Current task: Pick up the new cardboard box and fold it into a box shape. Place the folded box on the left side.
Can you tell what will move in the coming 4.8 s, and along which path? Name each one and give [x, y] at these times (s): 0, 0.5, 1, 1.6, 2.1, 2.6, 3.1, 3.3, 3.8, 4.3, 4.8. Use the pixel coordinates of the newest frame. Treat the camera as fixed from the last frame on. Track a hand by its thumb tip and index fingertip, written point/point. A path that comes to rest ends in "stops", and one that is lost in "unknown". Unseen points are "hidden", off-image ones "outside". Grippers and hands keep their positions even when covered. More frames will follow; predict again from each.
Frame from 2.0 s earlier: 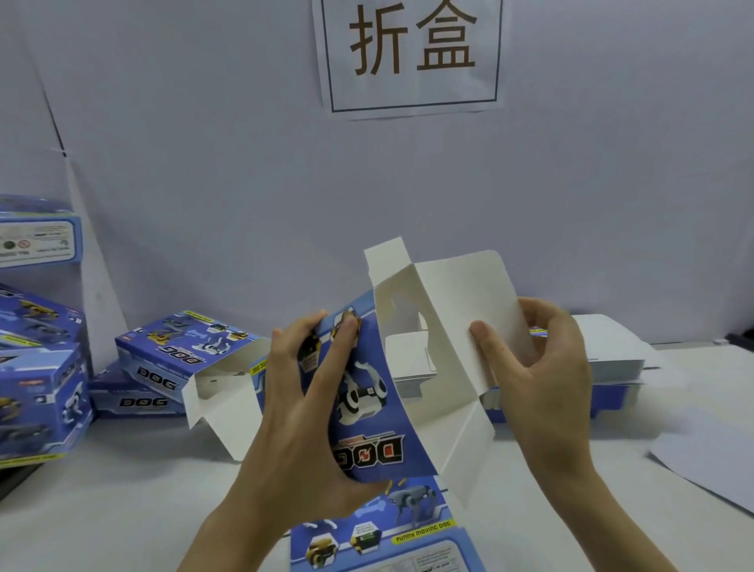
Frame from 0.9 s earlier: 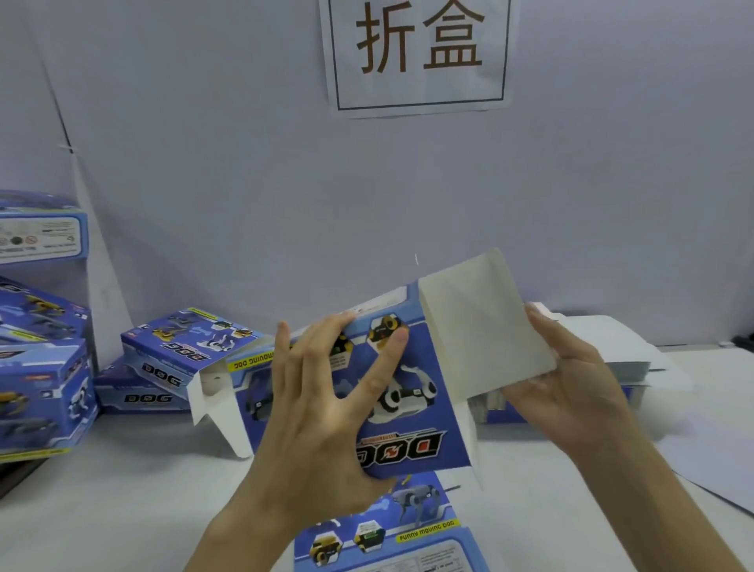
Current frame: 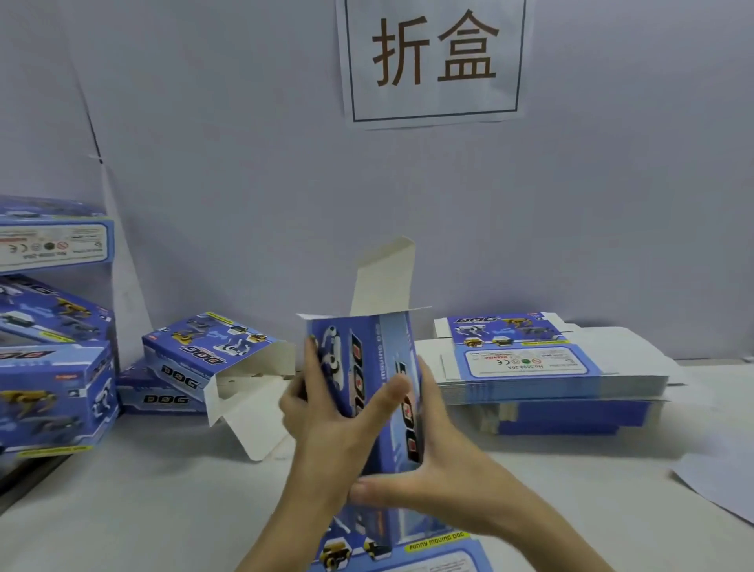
blue DOG toy cardboard box: [371, 407] [401, 367] [415, 343] outside hidden hidden hidden hidden hidden hidden hidden
blue DOG toy cardboard box: [406, 552] [406, 552] [406, 552] [406, 552] [381, 511] [381, 505] [413, 355] [419, 361] [419, 388] [422, 384] [413, 378]
left hand: [393, 372]/[311, 322] [366, 371]/[352, 434] [360, 412]/[368, 380] [138, 204]/[160, 219] [383, 528]/[375, 458] [373, 493]/[357, 444] [350, 346]/[345, 329] [374, 370]/[357, 336] [398, 374]/[384, 323] [375, 374]/[351, 350] [354, 366]/[350, 348]
right hand: [351, 489]/[410, 341] [420, 399]/[436, 336] [433, 382]/[439, 331] [424, 366]/[423, 350] [401, 482]/[403, 462] [423, 427]/[425, 389] [461, 350]/[472, 326] [460, 362]/[476, 324] [429, 395]/[450, 318] [478, 350]/[475, 384] [457, 365]/[465, 392]

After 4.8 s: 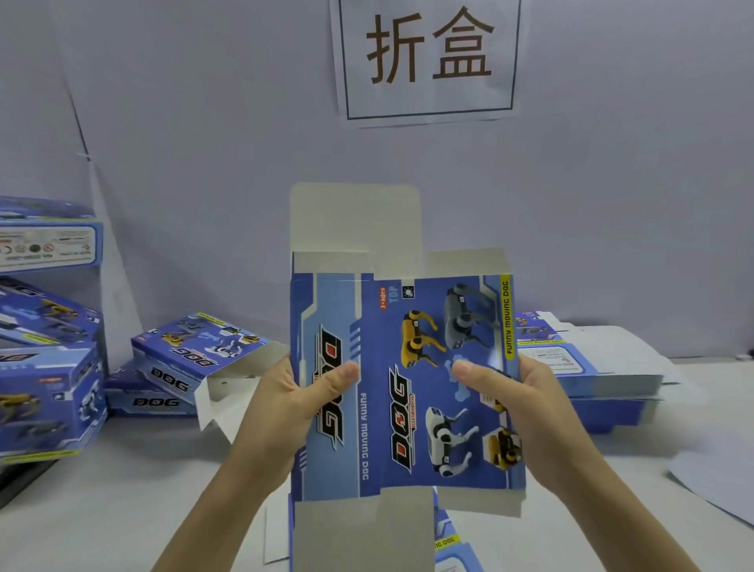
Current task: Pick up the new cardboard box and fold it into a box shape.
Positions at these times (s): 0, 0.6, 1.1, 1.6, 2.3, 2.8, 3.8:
blue DOG toy cardboard box: [406, 386] [408, 383] [405, 378] [415, 357] [420, 367] [398, 371] [379, 394]
left hand: [348, 368]/[344, 349] [342, 365]/[345, 352] [343, 358]/[337, 337] [391, 437]/[353, 317] [387, 378]/[364, 320] [360, 340]/[366, 349] [348, 340]/[342, 320]
right hand: [453, 366]/[461, 394] [472, 352]/[459, 369] [474, 349]/[465, 369] [487, 334]/[504, 329] [483, 376]/[481, 401] [448, 369]/[465, 413] [427, 388]/[429, 387]

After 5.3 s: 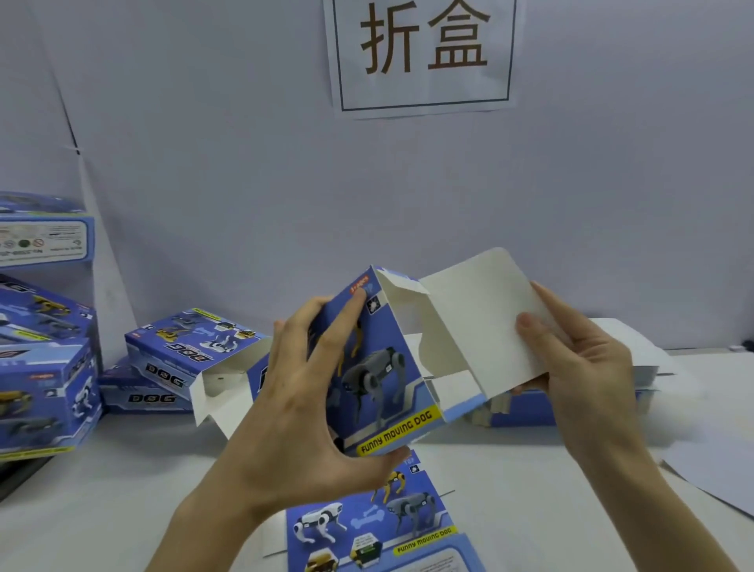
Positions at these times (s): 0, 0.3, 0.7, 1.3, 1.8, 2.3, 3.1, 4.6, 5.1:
blue DOG toy cardboard box: [371, 366] [364, 369] [356, 376] [355, 377] [352, 390] [346, 393] [362, 393] [360, 387] [356, 382]
left hand: [407, 455]/[369, 287] [411, 454]/[372, 293] [404, 446]/[371, 295] [403, 452]/[374, 301] [429, 465]/[390, 311] [413, 467]/[387, 311] [425, 476]/[380, 304] [435, 475]/[375, 286] unknown
right hand: [525, 316]/[526, 287] [545, 298]/[518, 285] [491, 325]/[467, 305] [486, 318]/[462, 328] [438, 348]/[428, 286] [372, 436]/[418, 291] [412, 399]/[408, 324] unknown

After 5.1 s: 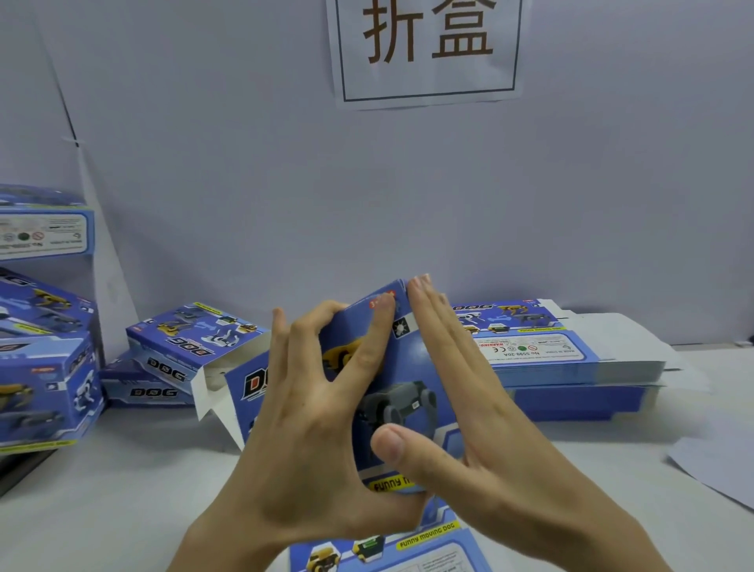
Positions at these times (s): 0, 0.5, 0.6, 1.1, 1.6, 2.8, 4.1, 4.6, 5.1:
blue DOG toy cardboard box: [359, 376] [355, 370] [348, 376] [388, 334] [393, 353] [424, 353] [393, 348] [399, 361] [395, 366]

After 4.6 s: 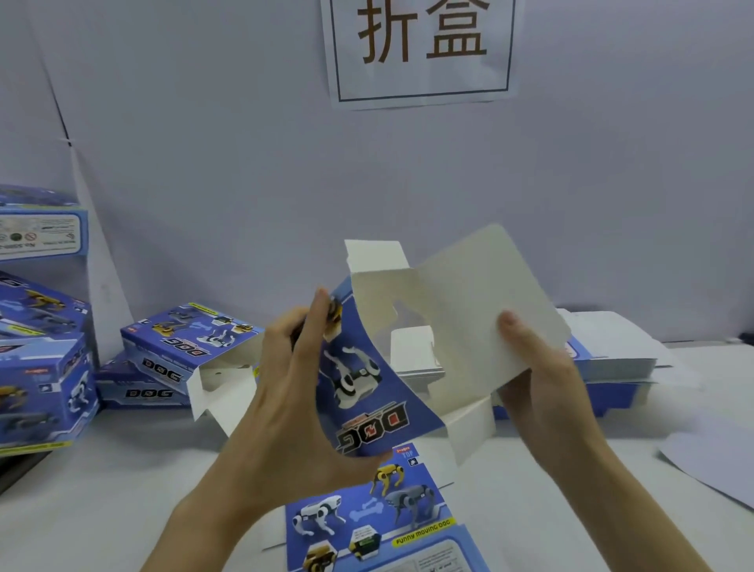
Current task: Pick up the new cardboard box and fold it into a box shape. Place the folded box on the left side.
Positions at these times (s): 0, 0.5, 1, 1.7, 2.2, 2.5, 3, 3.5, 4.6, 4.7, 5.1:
blue DOG toy cardboard box: [395, 360] [384, 364] [394, 368] [374, 392] [320, 369] [342, 322] [333, 322] [359, 303] outside stops
blue DOG toy cardboard box: [379, 521] [379, 521] [379, 521] [379, 521] [379, 521] [379, 521] [379, 521] [379, 521] [367, 508] [365, 509] [372, 521]
left hand: [403, 386]/[342, 301] [394, 474]/[335, 290] [396, 473]/[339, 295] [399, 459]/[369, 314] [347, 347]/[273, 295] [321, 342]/[345, 345] [326, 351]/[346, 369] [336, 376]/[341, 322] [363, 527]/[350, 452] [359, 518]/[350, 457] [354, 507]/[342, 459]
right hand: [502, 320]/[483, 297] [484, 328]/[472, 320] [527, 308]/[545, 264] [514, 322]/[498, 293] [355, 472]/[399, 329] [393, 413]/[412, 313] [401, 385]/[442, 293] [414, 373]/[431, 302] [408, 507]/[411, 504] [404, 506]/[409, 495] [421, 510]/[429, 476]

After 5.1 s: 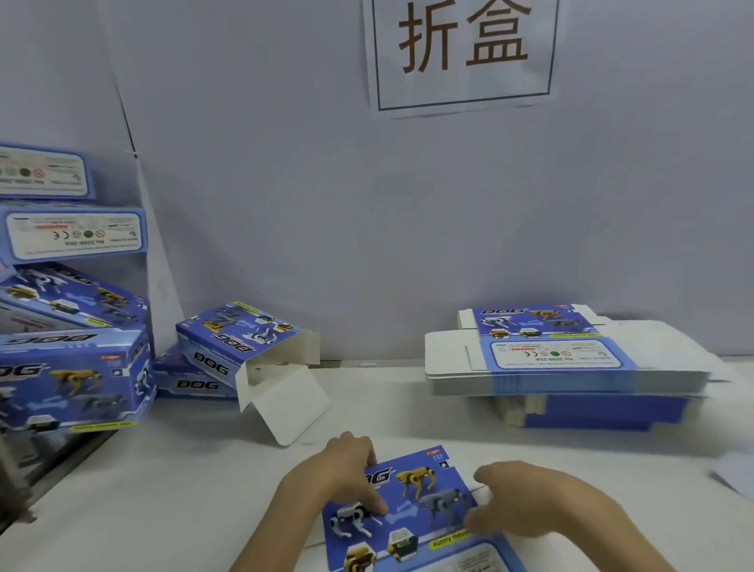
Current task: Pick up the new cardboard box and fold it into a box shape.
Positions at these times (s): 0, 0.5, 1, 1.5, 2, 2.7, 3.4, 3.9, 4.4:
blue DOG toy cardboard box: [406, 519] [391, 497] [425, 320] [447, 365] [434, 350] [443, 381] [443, 327] [464, 366] [453, 361]
left hand: [389, 504]/[376, 456] [374, 464]/[359, 431] [341, 316]/[340, 282] [418, 332]/[401, 298] [401, 365]/[380, 347] [378, 352]/[385, 345] [430, 408]/[385, 309] [425, 433]/[393, 322] [422, 425]/[395, 313]
right hand: [457, 511]/[463, 479] [453, 463]/[452, 429] [474, 339]/[485, 309] [443, 409]/[426, 352] [490, 352]/[477, 379] [502, 361]/[497, 369] [554, 305]/[476, 312] [590, 320]/[526, 309] [491, 368]/[478, 387]

